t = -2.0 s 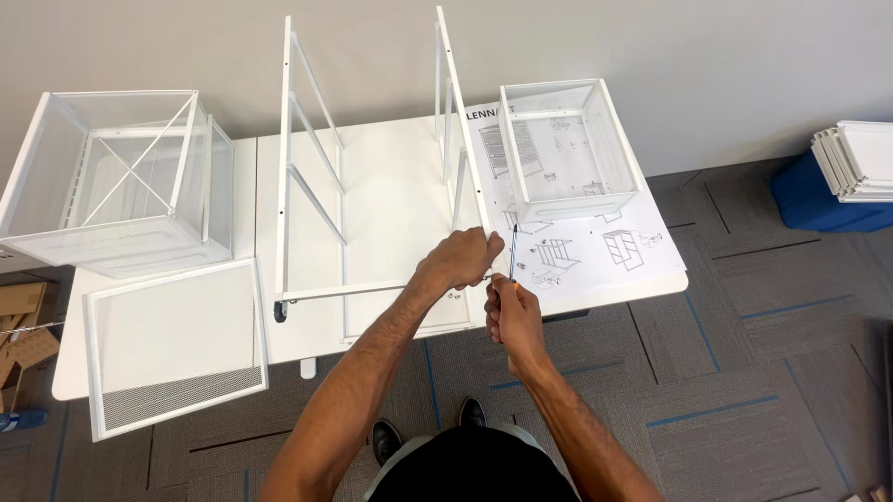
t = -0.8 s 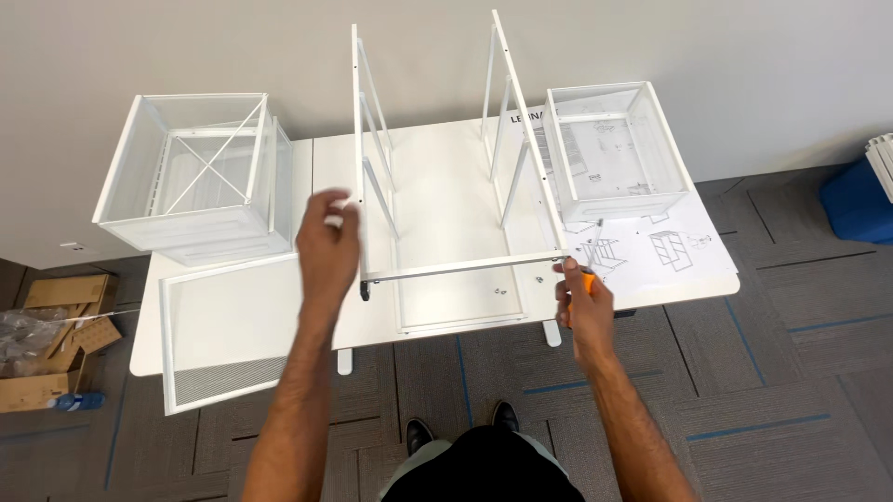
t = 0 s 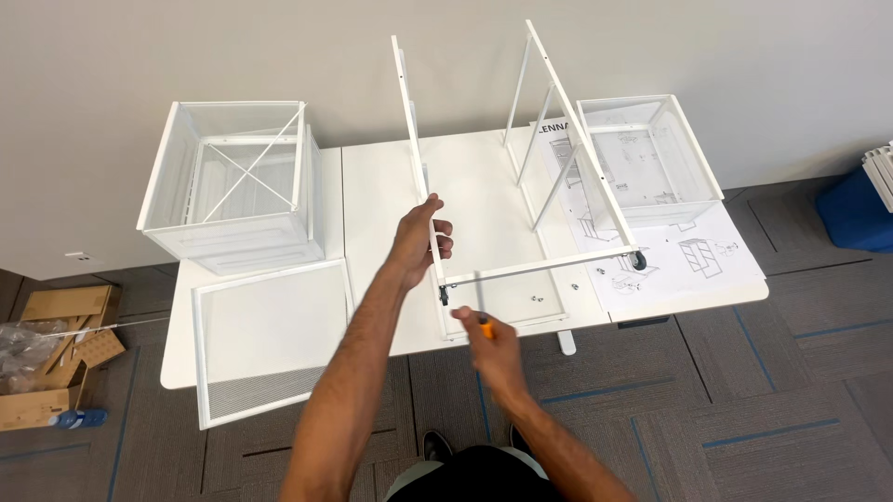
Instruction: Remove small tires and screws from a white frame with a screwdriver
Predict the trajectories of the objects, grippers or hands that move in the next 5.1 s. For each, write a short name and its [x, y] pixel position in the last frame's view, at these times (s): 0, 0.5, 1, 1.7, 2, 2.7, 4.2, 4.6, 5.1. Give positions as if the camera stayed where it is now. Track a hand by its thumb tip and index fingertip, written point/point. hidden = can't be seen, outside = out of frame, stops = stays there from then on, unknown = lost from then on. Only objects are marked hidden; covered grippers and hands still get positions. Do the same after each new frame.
white metal frame: [509, 192] [509, 197] [486, 190] [481, 180] [473, 182] [509, 170] [462, 147] [476, 156] [485, 156]
orange-handled screwdriver: [486, 325] [464, 299] [462, 358] [617, 318] [624, 291] [633, 262] [585, 329] [606, 301] [616, 279]
small black caster wheel: [444, 294] [443, 322] [442, 347] [597, 315] [605, 292] hidden [610, 280] stops
small black caster wheel: [638, 259] [638, 259] [638, 259] [638, 259] [638, 259] [629, 234] [584, 308] hidden hidden
left hand: [440, 198]/[446, 210] [428, 202]/[442, 217] [409, 186]/[417, 208] [386, 194]/[419, 204] [401, 207]/[411, 212] [531, 181]/[520, 155] [557, 154]/[566, 171] [556, 155]/[566, 172] [575, 157]/[578, 175]
right hand: [472, 311]/[463, 321] [445, 288]/[437, 314] [441, 350]/[447, 375] [587, 315]/[598, 321] [602, 295]/[609, 296] [622, 237]/[590, 257] [585, 300]/[581, 323] [582, 302]/[588, 309] [614, 289]/[616, 278]

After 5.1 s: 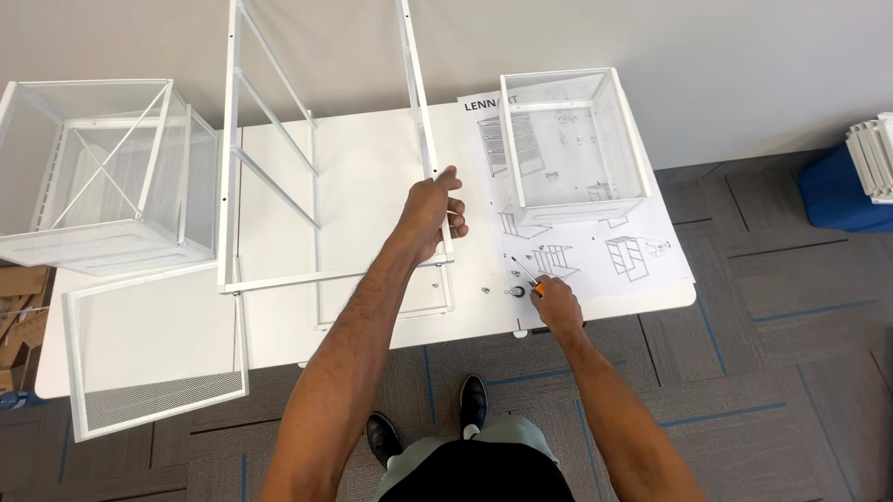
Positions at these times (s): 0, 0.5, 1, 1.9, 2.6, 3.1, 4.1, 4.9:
white metal frame: [335, 167] [337, 168] [328, 184] stops
orange-handled screwdriver: [536, 284] [542, 283] [460, 332] [455, 333] [453, 336] [453, 335] [449, 332] [455, 337]
left hand: [446, 167]/[457, 186] [430, 216]/[432, 217] [435, 253]/[424, 282] [437, 252]/[421, 282] [435, 255]/[424, 284] [439, 263]/[418, 285] stops
right hand: [532, 295]/[537, 282] [532, 288]/[539, 276] [460, 335]/[439, 331] [456, 332]/[432, 333] [455, 335]/[430, 336] [440, 344]/[448, 334] [438, 341]/[426, 342] [453, 335]/[463, 322]

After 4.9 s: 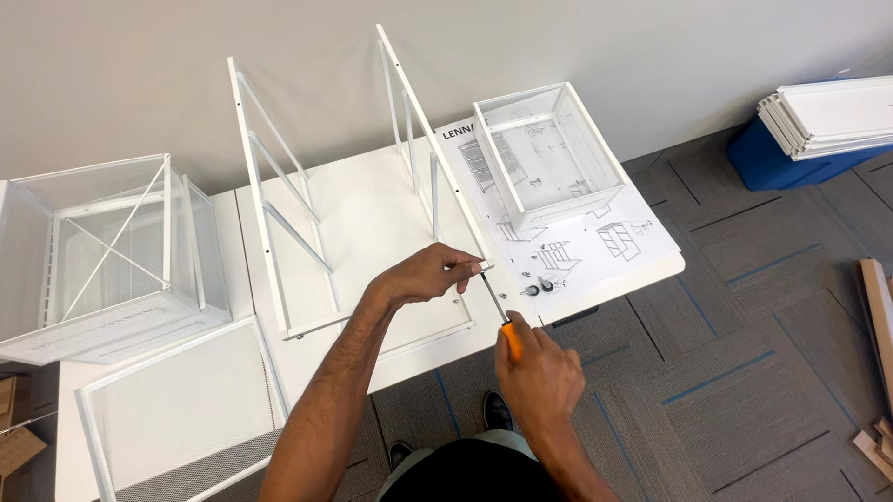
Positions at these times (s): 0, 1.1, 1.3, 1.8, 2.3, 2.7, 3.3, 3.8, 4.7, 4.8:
orange-handled screwdriver: [508, 326] [499, 328] [505, 326] [508, 326] [499, 326] [494, 334] [489, 335] [493, 338] [505, 327] [497, 332]
right hand: [507, 325]/[512, 312] [494, 332]/[476, 334] [497, 329]/[508, 302] [495, 325]/[512, 334] [493, 331]/[482, 326] [499, 328]/[480, 325] [502, 335]/[484, 325] [485, 327]/[485, 329] [497, 330]/[504, 323] [493, 334]/[499, 315]

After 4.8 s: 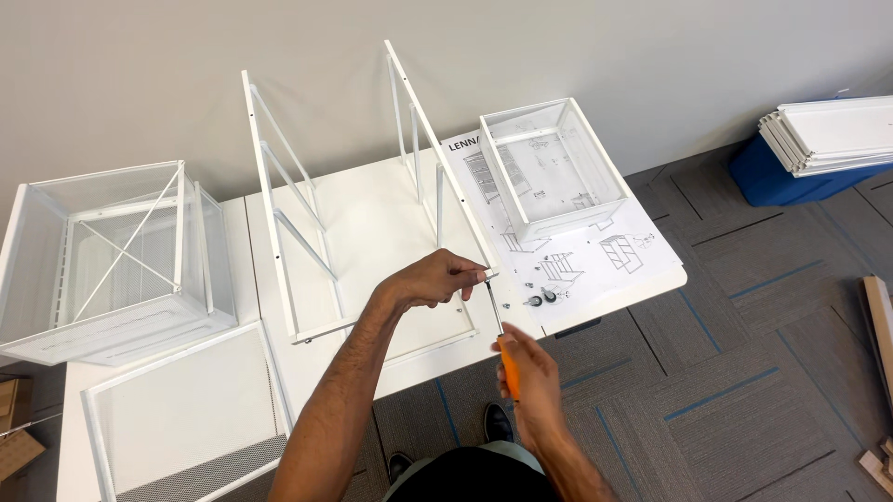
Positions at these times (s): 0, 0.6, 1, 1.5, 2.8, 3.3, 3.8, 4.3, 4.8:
orange-handled screwdriver: [504, 340] [505, 349] [504, 340] [501, 344] [547, 338] [572, 291] [583, 273] [581, 272] [466, 376]
small metal screw: [488, 284] [488, 286] [490, 286] [488, 287] [529, 294] hidden hidden hidden hidden
left hand: [485, 273]/[465, 296] [485, 275]/[465, 297] [485, 275]/[468, 297] [483, 275]/[472, 297] [482, 277]/[467, 300] [471, 286]/[479, 286] [481, 283]/[485, 284] [485, 284]/[482, 277] [231, 271]/[236, 270]
right hand: [500, 342]/[505, 323] [506, 337]/[509, 330] [519, 330]/[487, 332] [511, 337]/[487, 333] [535, 342]/[539, 336] [566, 295]/[567, 289] [578, 281]/[574, 274] [574, 272]/[574, 273] [470, 381]/[450, 378]

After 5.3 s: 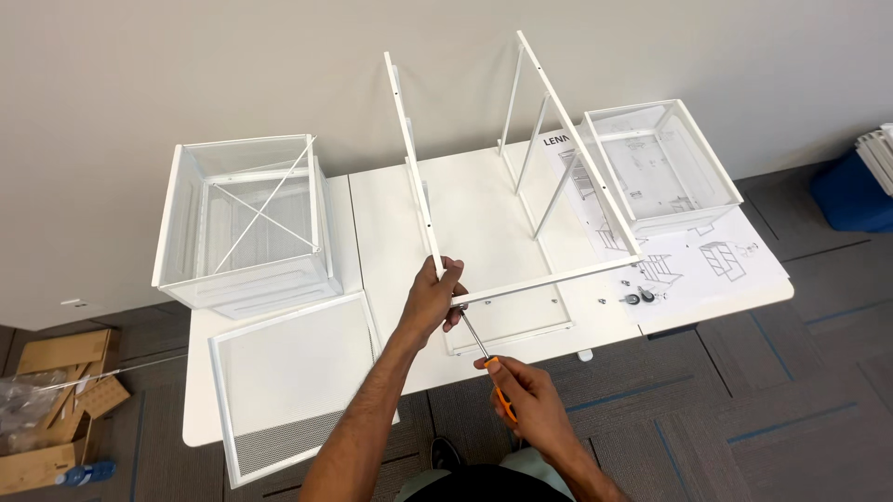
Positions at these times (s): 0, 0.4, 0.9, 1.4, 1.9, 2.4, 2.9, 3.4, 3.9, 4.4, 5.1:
left hand: [459, 263]/[456, 272] [461, 261]/[454, 275] [460, 260]/[455, 273] [460, 265]/[455, 269] [456, 266]/[453, 275] [461, 265]/[453, 278] [457, 254]/[458, 282] [451, 251]/[456, 261] [453, 257]/[460, 274] [453, 256]/[445, 257] [451, 255]/[449, 258]
right hand: [493, 362]/[471, 369] [495, 363]/[473, 370] [487, 359]/[467, 367] [483, 359]/[469, 381] [472, 364]/[467, 387] [496, 370]/[459, 367] [474, 379]/[475, 393] [492, 364]/[475, 381] [493, 372]/[502, 342] [492, 360]/[474, 384] [483, 365]/[456, 374]

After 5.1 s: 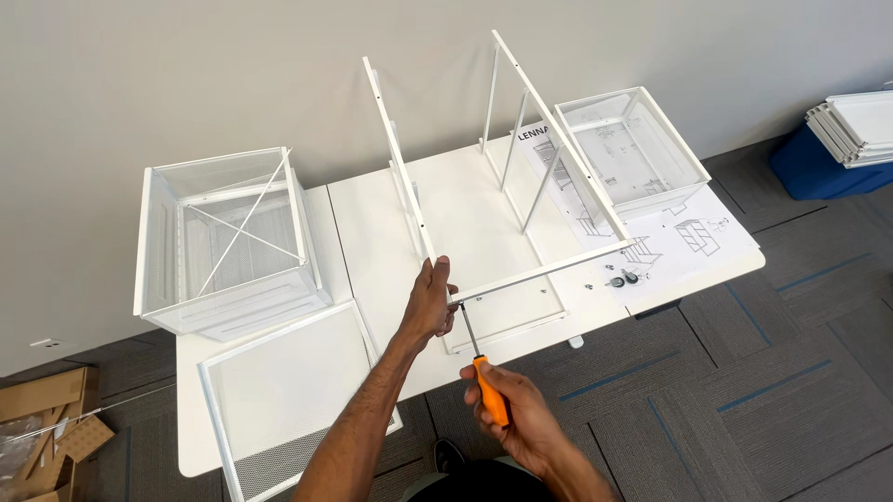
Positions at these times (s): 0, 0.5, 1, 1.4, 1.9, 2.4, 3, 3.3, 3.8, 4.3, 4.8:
left hand: [443, 255]/[440, 259] [444, 254]/[446, 261] [444, 254]/[448, 262] [445, 255]/[450, 274] stops
right hand: [486, 361]/[459, 373] [495, 364]/[483, 354] [471, 369]/[471, 359] [478, 370]/[457, 365] [476, 359]/[493, 359] [481, 367]/[491, 338] [490, 359]/[497, 336] [479, 362]/[462, 364] [500, 356]/[484, 351] stops

